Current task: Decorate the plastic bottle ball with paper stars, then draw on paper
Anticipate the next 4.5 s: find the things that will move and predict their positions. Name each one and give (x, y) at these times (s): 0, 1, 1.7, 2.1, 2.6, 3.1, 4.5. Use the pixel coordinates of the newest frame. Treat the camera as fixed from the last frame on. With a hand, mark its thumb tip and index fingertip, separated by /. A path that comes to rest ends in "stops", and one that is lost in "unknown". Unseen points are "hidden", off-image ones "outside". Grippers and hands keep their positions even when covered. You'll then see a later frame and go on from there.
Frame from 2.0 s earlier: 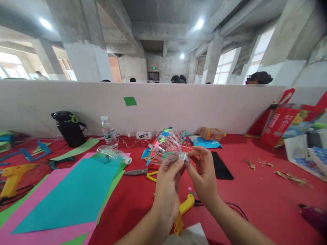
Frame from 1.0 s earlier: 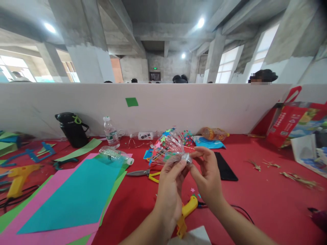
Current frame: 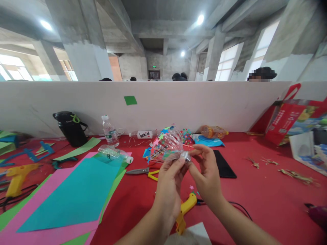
left hand: (184, 157)/(181, 154) (183, 158)/(184, 156) (180, 160)/(184, 156) (180, 160)/(184, 156) (181, 158)/(186, 154) (184, 156)/(190, 154) (186, 158)/(191, 157)
right hand: (190, 162)/(194, 148) (191, 167)/(192, 149) (197, 164)/(197, 147) (198, 164)/(197, 148) (197, 165)/(198, 147) (194, 166)/(200, 144) (191, 167)/(193, 148)

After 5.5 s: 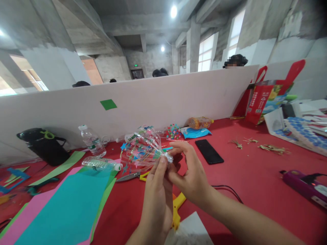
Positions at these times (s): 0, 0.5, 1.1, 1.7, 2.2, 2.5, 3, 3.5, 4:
left hand: (165, 156)/(172, 154) (164, 157)/(172, 155) (165, 157)/(172, 156) (165, 155)/(172, 153) (165, 156)/(172, 154) (166, 155)/(168, 151) stops
right hand: (173, 165)/(170, 147) (173, 164)/(169, 148) (173, 165)/(170, 148) (173, 165)/(169, 148) (172, 163)/(169, 148) (171, 161)/(169, 148) (174, 166)/(174, 155) (174, 166)/(174, 155) (172, 161)/(169, 151)

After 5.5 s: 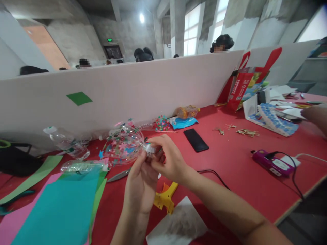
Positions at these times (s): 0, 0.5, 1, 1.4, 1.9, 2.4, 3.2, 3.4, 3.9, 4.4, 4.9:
clear plastic bottle ball with paper stars: (126, 143) (127, 149) (126, 148) (125, 150) (126, 148) (127, 145) stops
left hand: (146, 152)/(152, 147) (144, 156)/(148, 150) (143, 157)/(145, 150) (142, 158)/(145, 151) (142, 158)/(144, 150) (142, 158)/(148, 152) (142, 159)/(147, 152) (143, 159)/(147, 152) (143, 158)/(147, 153) (145, 156)/(148, 152) (145, 156)/(149, 152)

